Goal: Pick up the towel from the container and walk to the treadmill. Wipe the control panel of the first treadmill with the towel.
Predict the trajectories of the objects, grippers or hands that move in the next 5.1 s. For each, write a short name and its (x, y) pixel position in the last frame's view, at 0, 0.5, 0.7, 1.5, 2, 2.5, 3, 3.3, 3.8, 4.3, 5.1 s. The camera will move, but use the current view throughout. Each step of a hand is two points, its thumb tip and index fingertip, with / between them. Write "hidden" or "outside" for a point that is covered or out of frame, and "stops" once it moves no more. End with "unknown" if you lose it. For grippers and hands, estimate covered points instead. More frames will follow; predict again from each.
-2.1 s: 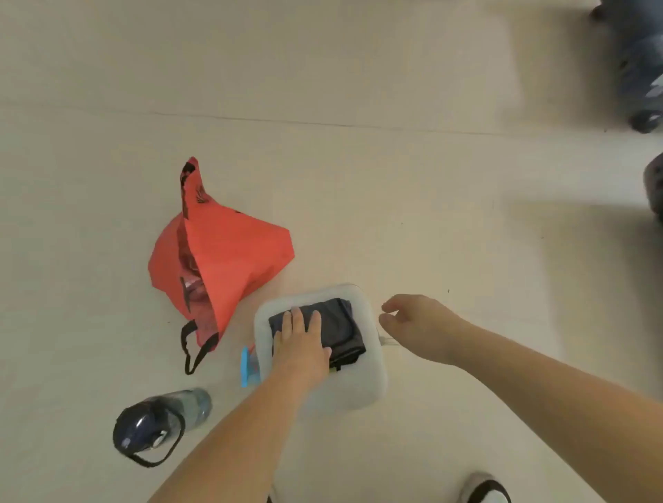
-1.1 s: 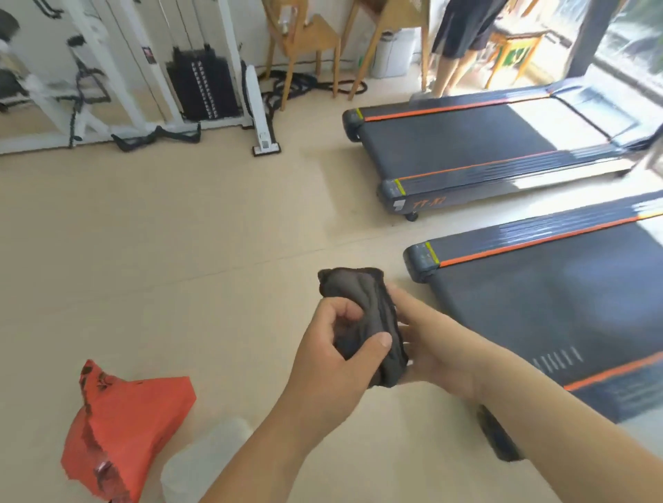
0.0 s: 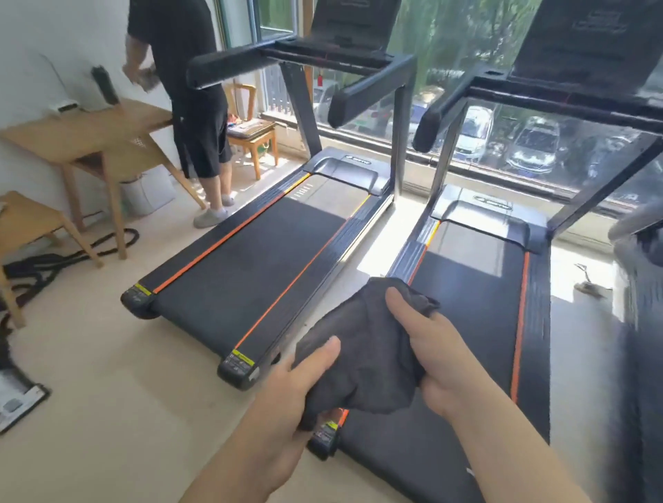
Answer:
dark gray towel: (363, 349) (237, 212) (203, 164) (281, 154) (274, 123) (258, 34) (301, 3) outside outside outside outside
left hand: (346, 348)/(356, 340) (215, 172)/(225, 171) (200, 146)/(211, 148) (278, 134)/(288, 133) (269, 118)/(276, 121) (250, 37)/(256, 35) (290, 3)/(303, 17) outside outside outside outside
right hand: (385, 292)/(376, 299) (275, 221)/(282, 225) (246, 185)/(245, 201) (297, 141)/(296, 145) (286, 105)/(280, 110) (272, 12)/(271, 16) outside outside outside outside outside

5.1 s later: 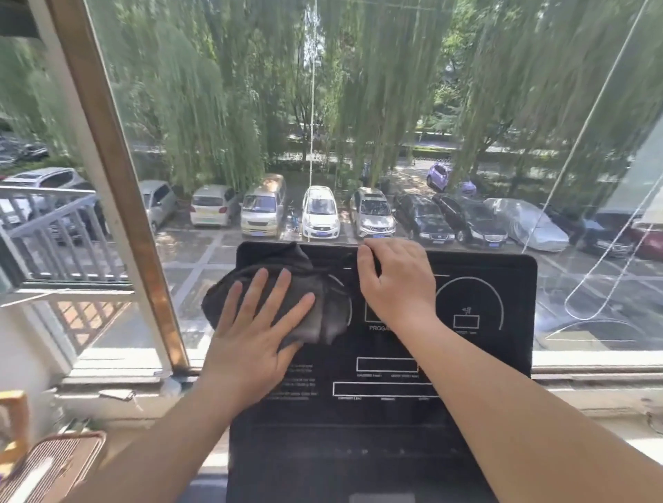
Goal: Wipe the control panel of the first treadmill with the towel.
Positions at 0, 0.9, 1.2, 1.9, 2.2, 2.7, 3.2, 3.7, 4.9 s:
dark gray towel: (280, 298) (268, 261) (323, 372) (283, 302) (337, 326) (346, 313) (346, 300) (271, 299) (409, 292)
left hand: (298, 339)/(303, 296) (292, 292)/(279, 247) (314, 412)/(343, 375) (286, 338)/(303, 297) (350, 370)/(353, 322) (380, 357)/(389, 310) (371, 343)/(378, 298) (292, 335)/(290, 291) (415, 330)/(411, 271)
right hand: (367, 248)/(365, 248) (371, 249)/(368, 245) (371, 251)/(369, 244) (375, 252)/(369, 237) (421, 260)/(420, 246) (427, 258)/(420, 247) (425, 262)/(421, 246) (404, 259)/(425, 251) (492, 248)/(469, 253)

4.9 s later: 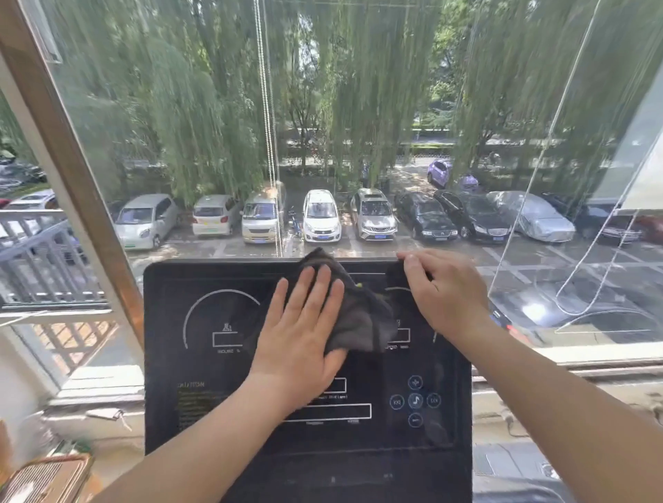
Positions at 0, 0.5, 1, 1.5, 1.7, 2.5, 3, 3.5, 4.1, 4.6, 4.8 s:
dark gray towel: (334, 306) (374, 315) (406, 340) (458, 357) (442, 346) (389, 295) (388, 298) (431, 294) (400, 363) (429, 423) (402, 339)
left hand: (341, 346)/(334, 283) (378, 348)/(379, 290) (409, 366)/(423, 312) (455, 386)/(477, 337) (436, 352)/(463, 312) (402, 326)/(399, 274) (390, 327)/(389, 274) (432, 313)/(443, 263) (397, 382)/(425, 345) (425, 453)/(453, 410) (398, 356)/(412, 313)
right hand: (414, 255)/(399, 261) (429, 254)/(405, 254) (471, 251)/(439, 255) (475, 240)/(443, 248) (461, 251)/(440, 256) (461, 261)/(442, 262) (450, 277)/(440, 257) (494, 329)/(451, 338) (474, 353)/(461, 373) (468, 354)/(449, 360) (467, 352)/(449, 357)

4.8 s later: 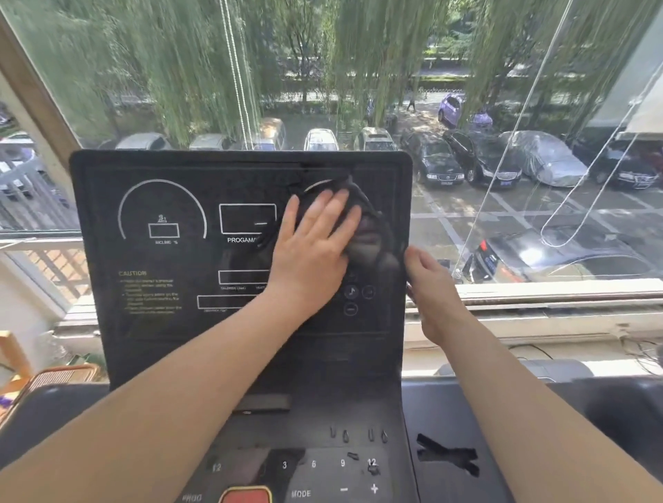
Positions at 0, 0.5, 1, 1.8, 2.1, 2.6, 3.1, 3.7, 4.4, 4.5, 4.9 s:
dark gray towel: (337, 233) (366, 329) (345, 288) (299, 330) (199, 213) (173, 258) (125, 285) (143, 246) (174, 343) (204, 370) (301, 368)
left hand: (333, 250)/(348, 207) (358, 344)/(388, 328) (344, 314)/(364, 273) (280, 350)/(306, 313) (193, 245)/(183, 198) (152, 274)/(170, 230) (90, 294)/(116, 257) (120, 271)/(121, 220) (133, 352)/(163, 326) (163, 381)/(189, 359) (278, 387)/(292, 367)
right hand: (403, 248)/(386, 254) (408, 250)/(390, 249) (409, 252)/(393, 248) (394, 264)/(408, 255) (321, 235)/(332, 203) (203, 173)/(222, 140) (183, 182)/(226, 144) (186, 183)/(225, 142) (228, 286)/(229, 260) (264, 325)/(248, 307) (319, 364)/(306, 348)

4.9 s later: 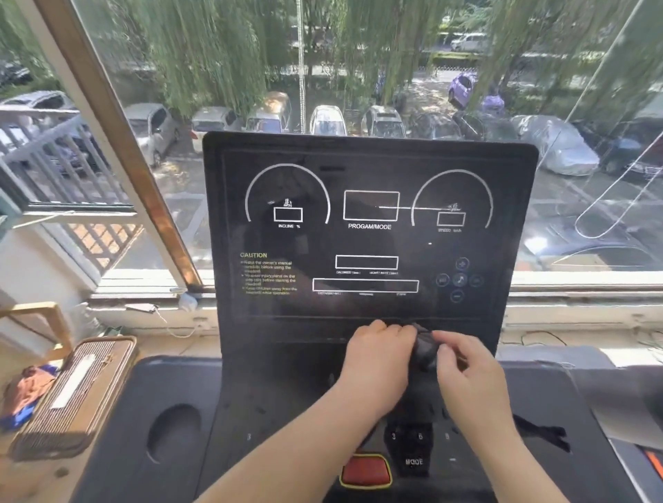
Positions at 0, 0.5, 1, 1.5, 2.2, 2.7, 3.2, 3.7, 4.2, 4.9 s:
dark gray towel: (414, 349) (313, 347) (371, 346) (311, 346) (473, 347) (362, 343) (468, 353) (440, 345) (498, 441) (471, 404)
left hand: (393, 366)/(404, 349) (288, 352)/(297, 344) (348, 354)/(356, 334) (282, 359)/(293, 348) (448, 375)/(458, 351) (345, 350)/(347, 341) (437, 368)/(447, 351) (417, 365)/(421, 347) (505, 458)/(513, 437) (467, 407)/(468, 384)
right hand: (445, 347)/(429, 332) (396, 353)/(379, 344) (398, 343)/(381, 331) (414, 362)/(399, 349) (498, 328)/(492, 338) (498, 336)/(490, 341) (495, 337)/(488, 352) (497, 332)/(491, 342) (500, 332)/(479, 331) (499, 330)/(478, 327)

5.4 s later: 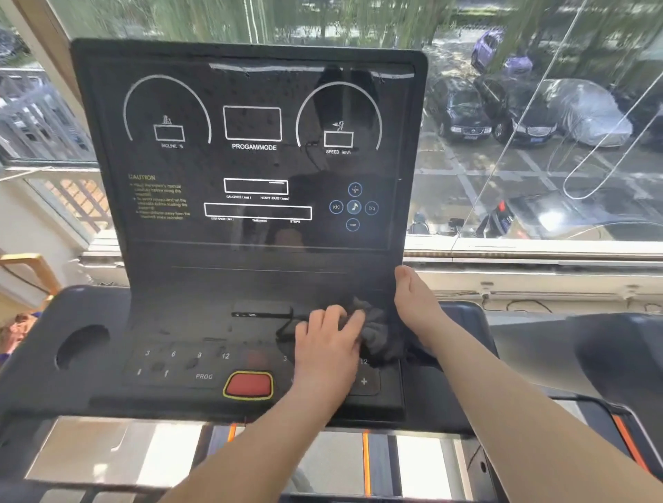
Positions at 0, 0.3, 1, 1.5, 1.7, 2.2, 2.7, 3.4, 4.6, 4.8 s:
dark gray towel: (354, 335) (367, 378) (324, 348) (335, 364) (302, 353) (237, 355) (145, 360) (139, 354) (128, 376) (178, 347)
left hand: (355, 344)/(358, 320) (365, 375)/(373, 353) (327, 341)/(333, 317) (339, 356)/(356, 342) (297, 350)/(312, 329) (108, 344)/(125, 332) (104, 349)/(122, 331) (85, 350)/(115, 330) (90, 348)/(105, 316) (92, 347)/(106, 317)
right hand: (401, 267)/(391, 272) (401, 268)/(390, 277) (402, 271)/(401, 267) (401, 296)/(390, 308) (335, 312)/(330, 308) (200, 345)/(233, 325) (110, 388)/(145, 342) (126, 364)/(138, 347) (116, 387)/(128, 373) (159, 336)/(174, 326)

